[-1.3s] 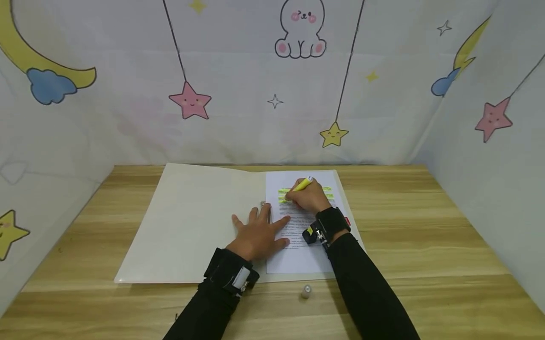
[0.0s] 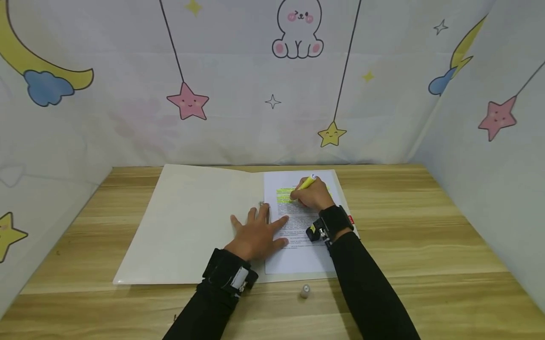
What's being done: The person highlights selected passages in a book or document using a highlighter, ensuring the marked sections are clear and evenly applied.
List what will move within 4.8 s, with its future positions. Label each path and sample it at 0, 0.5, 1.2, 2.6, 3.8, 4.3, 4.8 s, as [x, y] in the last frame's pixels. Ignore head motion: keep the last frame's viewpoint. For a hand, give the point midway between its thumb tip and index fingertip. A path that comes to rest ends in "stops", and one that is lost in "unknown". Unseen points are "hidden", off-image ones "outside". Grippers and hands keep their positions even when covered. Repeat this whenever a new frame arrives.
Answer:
yellow highlighter: [306, 184] [307, 184] [311, 183] [316, 182] [323, 181] [326, 182] [330, 181]
right hand: [290, 195] [292, 195] [297, 195] [303, 195] [308, 195] [311, 194] [314, 194]

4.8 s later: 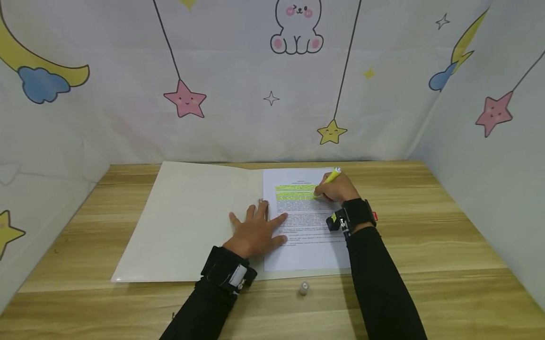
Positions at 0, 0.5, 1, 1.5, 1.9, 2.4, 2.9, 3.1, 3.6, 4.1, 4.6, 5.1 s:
yellow highlighter: [330, 178] [331, 179] [337, 177] [338, 178] [342, 178] [344, 178] [347, 178] [347, 178] [358, 173] [301, 180] [295, 183] [293, 185]
right hand: [314, 192] [317, 192] [320, 191] [323, 191] [325, 191] [327, 191] [330, 191] [332, 191] [331, 183] [281, 188] [278, 193] [277, 194]

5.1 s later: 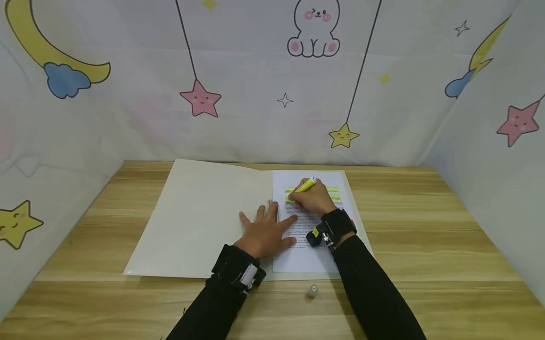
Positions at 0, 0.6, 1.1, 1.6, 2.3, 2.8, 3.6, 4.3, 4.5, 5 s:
yellow highlighter: [304, 187] [306, 187] [308, 187] [309, 187] [312, 186] [315, 185] [319, 185] [323, 185] stops
right hand: [288, 196] [290, 196] [292, 196] [294, 196] [298, 196] [299, 196] [304, 196] [307, 196] stops

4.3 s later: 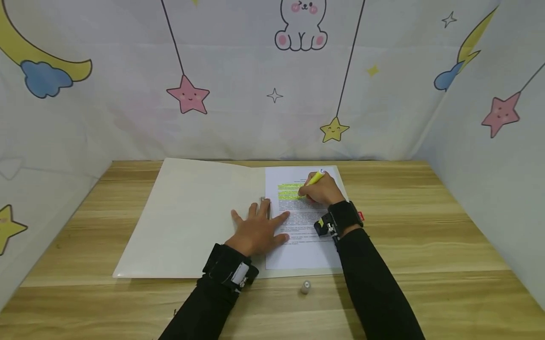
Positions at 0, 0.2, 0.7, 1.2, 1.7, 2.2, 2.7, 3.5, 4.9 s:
yellow highlighter: [314, 180] [315, 180] [317, 180] [319, 180] [324, 178] [326, 178] [328, 178] [334, 178] [341, 178]
right hand: [299, 192] [299, 192] [302, 192] [305, 192] [307, 192] [310, 192] [312, 192] [317, 191] [324, 191]

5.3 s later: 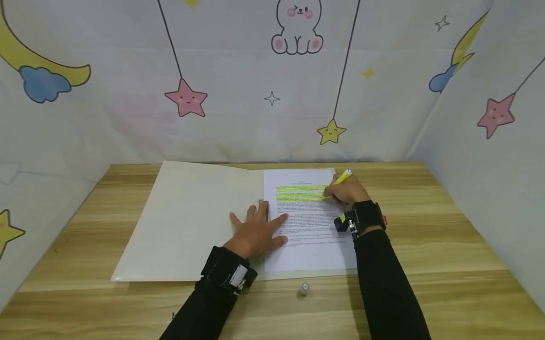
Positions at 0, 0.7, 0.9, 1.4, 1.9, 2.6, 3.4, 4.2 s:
yellow highlighter: [340, 179] [344, 180] [347, 179] [349, 180] [352, 180] [304, 182] [295, 187] [296, 186]
right hand: [324, 193] [328, 193] [329, 193] [331, 193] [335, 193] [283, 188] [279, 195] [281, 196]

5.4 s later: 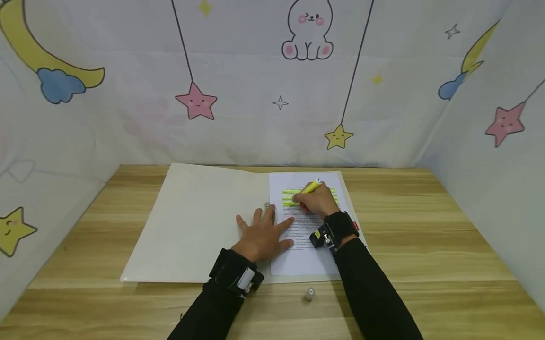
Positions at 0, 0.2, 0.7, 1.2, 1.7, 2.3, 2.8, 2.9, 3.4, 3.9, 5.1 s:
yellow highlighter: [308, 190] [309, 189] [311, 189] [316, 187] [317, 188] [321, 187] [324, 187] [326, 187] [328, 186] [330, 187] [338, 186]
right hand: [292, 198] [292, 198] [295, 199] [298, 199] [301, 199] [305, 199] [307, 199] [307, 199] [310, 199] [313, 199] [320, 199]

